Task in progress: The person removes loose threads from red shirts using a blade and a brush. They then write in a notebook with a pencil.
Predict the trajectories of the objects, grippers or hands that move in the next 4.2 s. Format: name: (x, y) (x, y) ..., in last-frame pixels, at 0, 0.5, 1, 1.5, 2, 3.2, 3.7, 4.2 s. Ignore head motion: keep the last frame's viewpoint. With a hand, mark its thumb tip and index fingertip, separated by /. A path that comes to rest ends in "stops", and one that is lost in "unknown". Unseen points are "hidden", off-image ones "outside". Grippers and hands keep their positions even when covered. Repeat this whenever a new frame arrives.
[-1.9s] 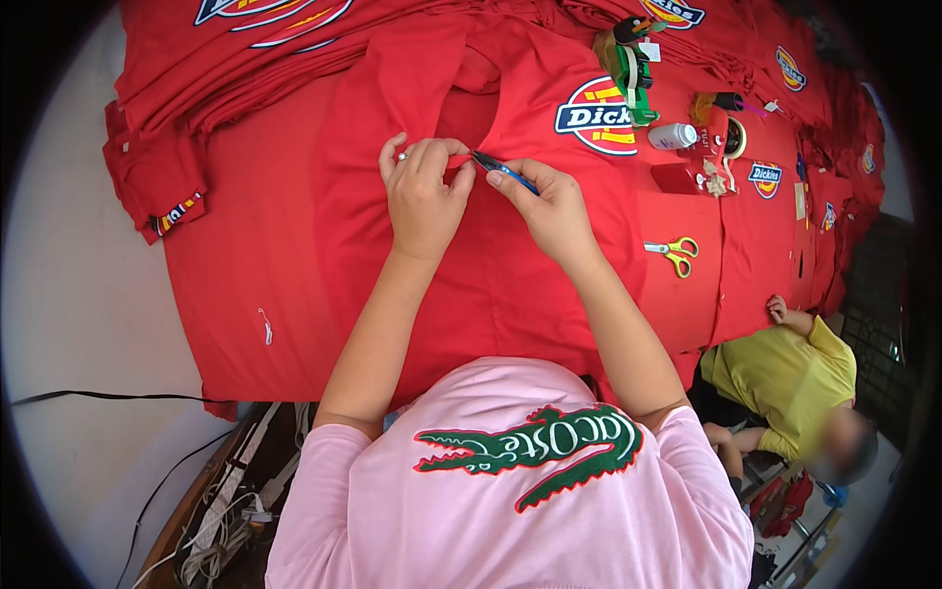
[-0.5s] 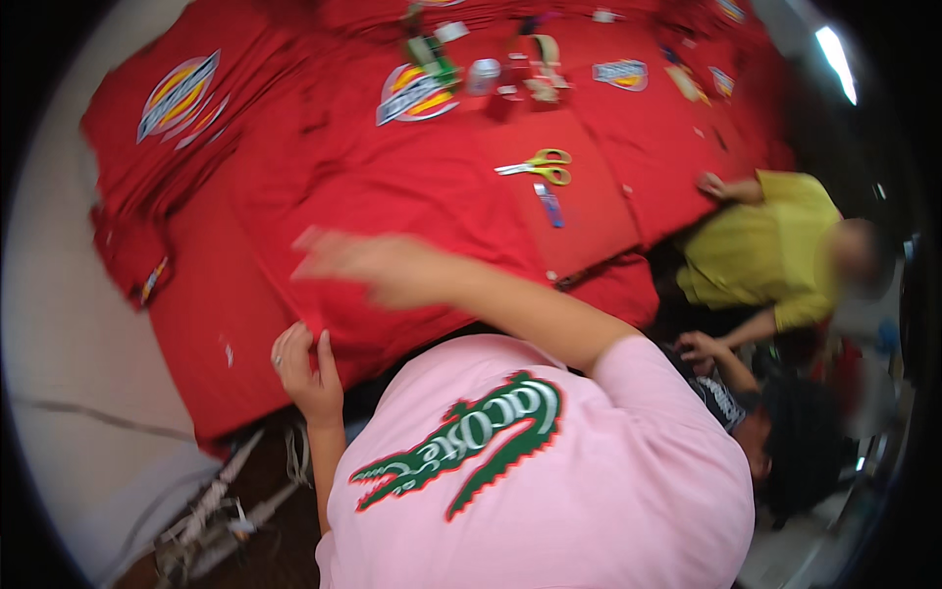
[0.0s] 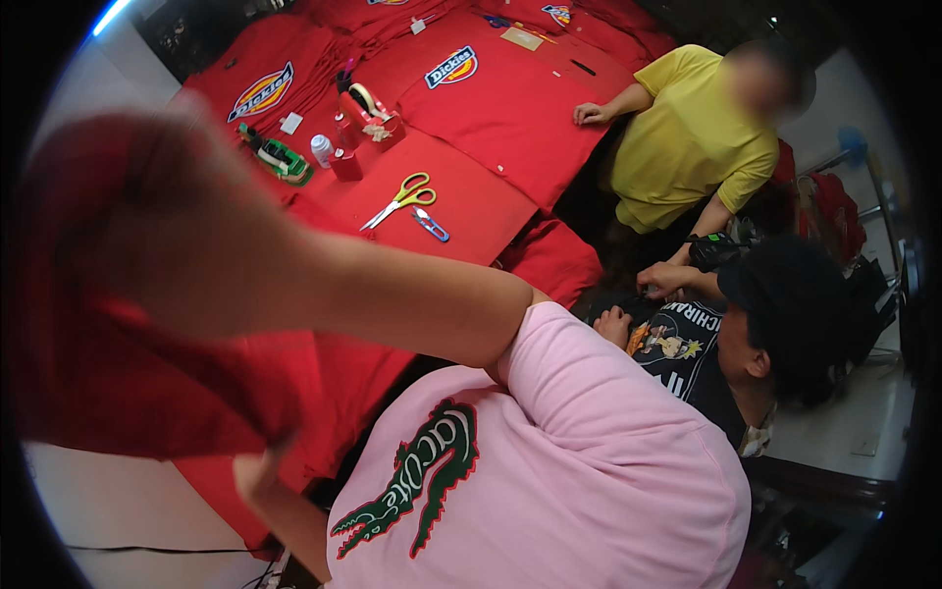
red Dickies tank top: (162, 368) (130, 250) (321, 310) (320, 322) stops
left hand: (281, 428)/(261, 393) (79, 487)/(72, 487) (311, 469)/(301, 449) (319, 395)/(303, 378) (286, 405)/(255, 405) (249, 348)/(226, 336) (374, 415)/(357, 388) (354, 459)/(321, 444)
right hand: (78, 268)/(43, 275) (213, 83)/(228, 93) (456, 276)/(451, 277) (351, 328)/(325, 313) (376, 294)/(369, 254) (516, 388)/(516, 383) (497, 319)/(509, 317) (431, 345)/(413, 341)

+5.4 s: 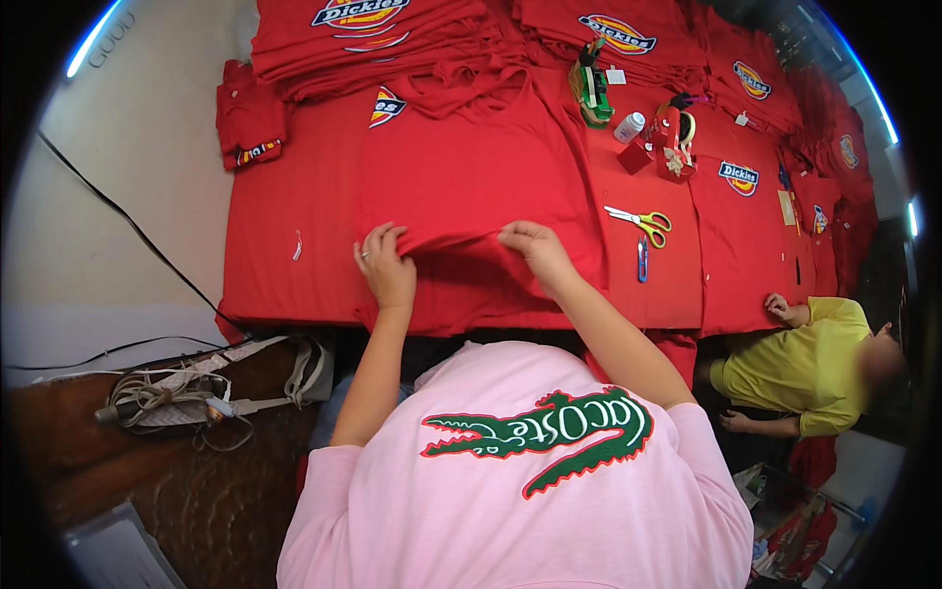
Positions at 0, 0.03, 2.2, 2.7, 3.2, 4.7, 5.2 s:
red Dickies tank top: (474, 184) (476, 178) (442, 29) (471, 213) (461, 264) (473, 245) (472, 243)

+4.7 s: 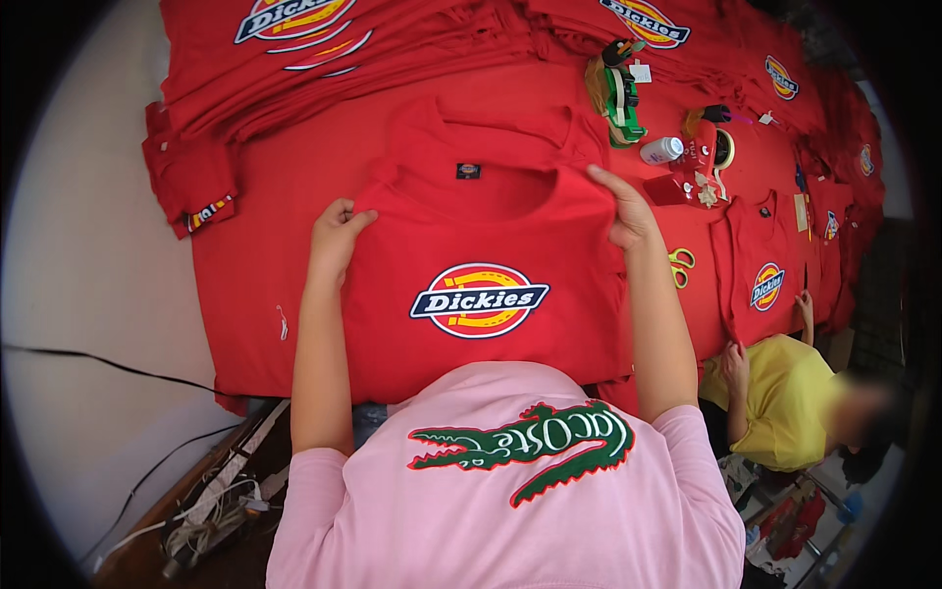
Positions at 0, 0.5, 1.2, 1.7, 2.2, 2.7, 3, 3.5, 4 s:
small red can with nozzle: (667, 188) (667, 188) (667, 188) (667, 188) (667, 188) (673, 194) (626, 185) (505, 140) (519, 140)
left hand: (369, 208)/(371, 205) (339, 194)/(358, 195) (294, 138)/(342, 136) (302, 140)/(359, 142) (316, 163)/(317, 168) (475, 149)/(474, 127) (441, 155)/(434, 144) (458, 154)/(448, 150) (458, 153)/(448, 150)
right hand: (590, 166)/(574, 167) (634, 128)/(612, 124) (588, 123)/(567, 126) (584, 127)/(560, 130) (637, 197)/(632, 202) (657, 196)/(681, 191) (605, 180)/(622, 169) (511, 149)/(491, 129) (523, 145)/(509, 127)

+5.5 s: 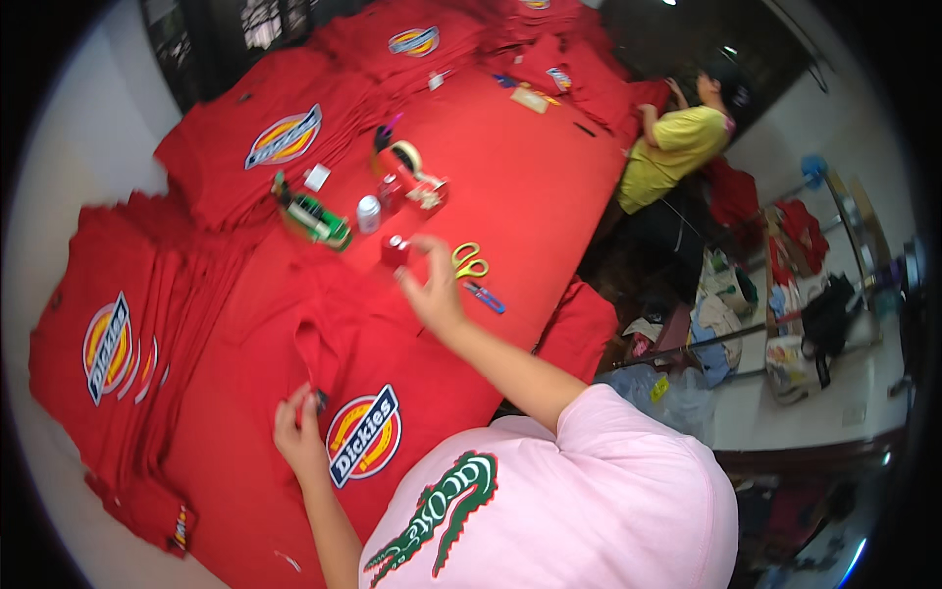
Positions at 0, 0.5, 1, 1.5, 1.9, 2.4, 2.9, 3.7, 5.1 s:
red Dickies tank top: (383, 420) (415, 437) (421, 459) (437, 483) (472, 489) (461, 491) (415, 451) (418, 434) (424, 448)
left hand: (309, 400)/(306, 389) (338, 461)/(343, 455) (331, 455)/(341, 444) (337, 417)/(352, 404) (377, 440)/(394, 429) (373, 426)/(390, 411) (321, 421)/(343, 427) (355, 400)/(361, 398) (339, 397)/(364, 388)
right hand: (393, 279)/(407, 250) (348, 445)/(359, 447) (360, 462)/(369, 449) (384, 467)/(395, 459) (424, 483)/(427, 471) (407, 471)/(414, 460) (353, 450)/(359, 433) (352, 351)/(378, 352) (349, 442)/(366, 430)

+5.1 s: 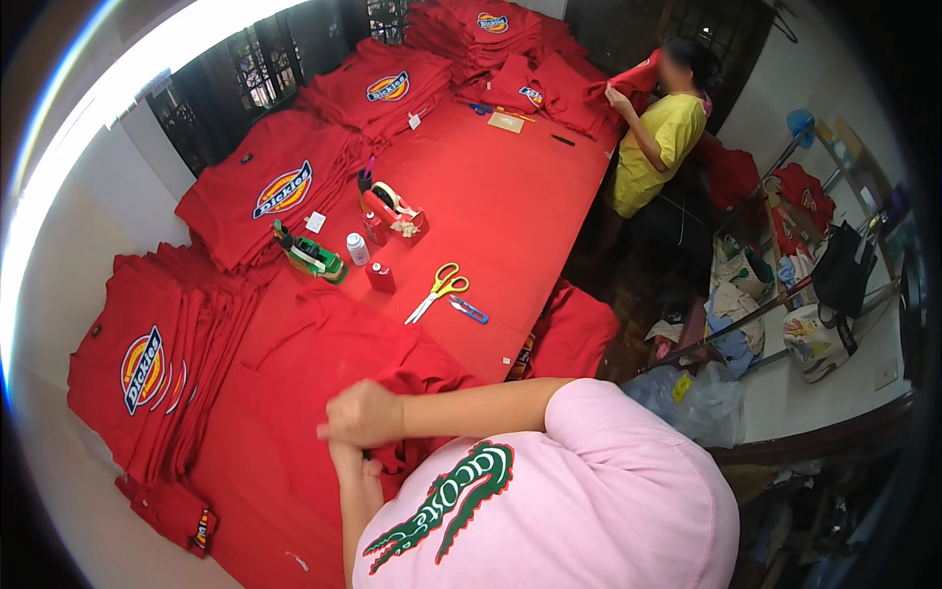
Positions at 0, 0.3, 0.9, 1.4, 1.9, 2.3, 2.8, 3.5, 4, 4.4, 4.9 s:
red Dickies tank top: (405, 449) (409, 398) (412, 398) (400, 442) (409, 395) (416, 405) (398, 445) (402, 442) (417, 397) (406, 395) (399, 447)
left hand: (327, 407)/(349, 399) (328, 417)/(349, 412) (333, 426)/(352, 419) (335, 420)/(352, 408) (333, 428)/(350, 415) (331, 419)/(351, 411) (333, 415)/(354, 408) (336, 413)/(357, 407) (326, 415)/(343, 407) (334, 414)/(351, 407) (334, 422)/(347, 415)
right hand: (330, 440)/(346, 431) (335, 458)/(348, 448) (335, 452)/(347, 441) (331, 425)/(338, 421) (329, 450)/(346, 439) (333, 471)/(344, 453) (325, 426)/(345, 417) (328, 420)/(344, 414) (330, 464)/(334, 461) (338, 445)/(338, 441) (337, 432)/(339, 423)

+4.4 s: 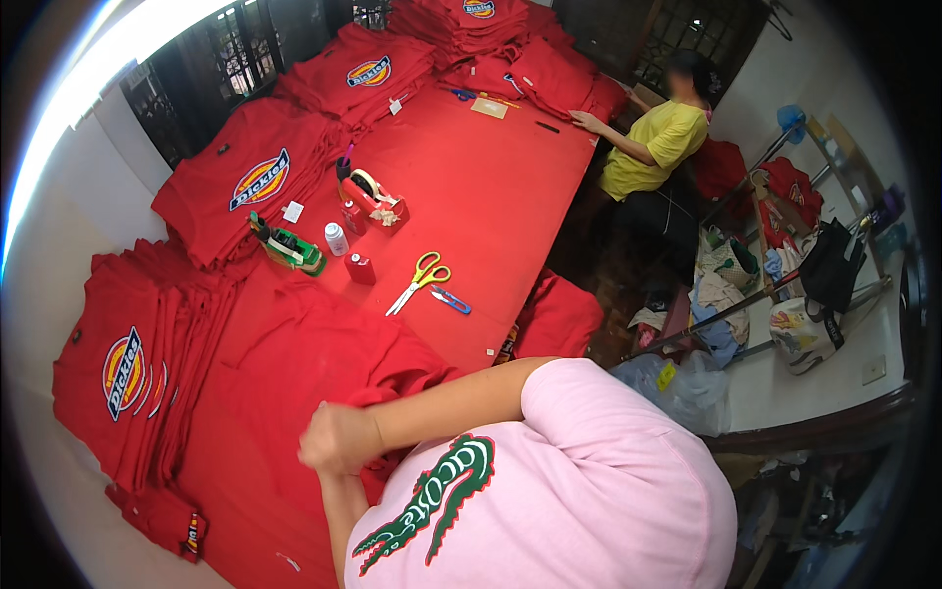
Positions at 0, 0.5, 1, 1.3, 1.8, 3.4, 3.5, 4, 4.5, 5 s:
red Dickies tank top: (390, 390) (385, 444) (387, 458) (369, 421) (359, 438) (390, 397) (392, 390) (391, 387) (402, 384) (399, 381)
left hand: (318, 410)/(334, 403) (317, 419)/(331, 411) (309, 415)/(328, 412) (303, 411)/(317, 418) (294, 426)/(302, 428) (295, 407)/(317, 431) (294, 406)/(317, 431) (303, 414)/(322, 412) (307, 416)/(325, 410) (299, 414)/(315, 407)
right hand: (323, 444)/(323, 440) (321, 430)/(323, 421) (325, 449)/(329, 441) (305, 340)/(337, 352) (328, 341)/(343, 339) (315, 461)/(327, 449) (314, 464)/(326, 452) (314, 437)/(323, 428) (316, 456)/(327, 447) (310, 445)/(319, 434)

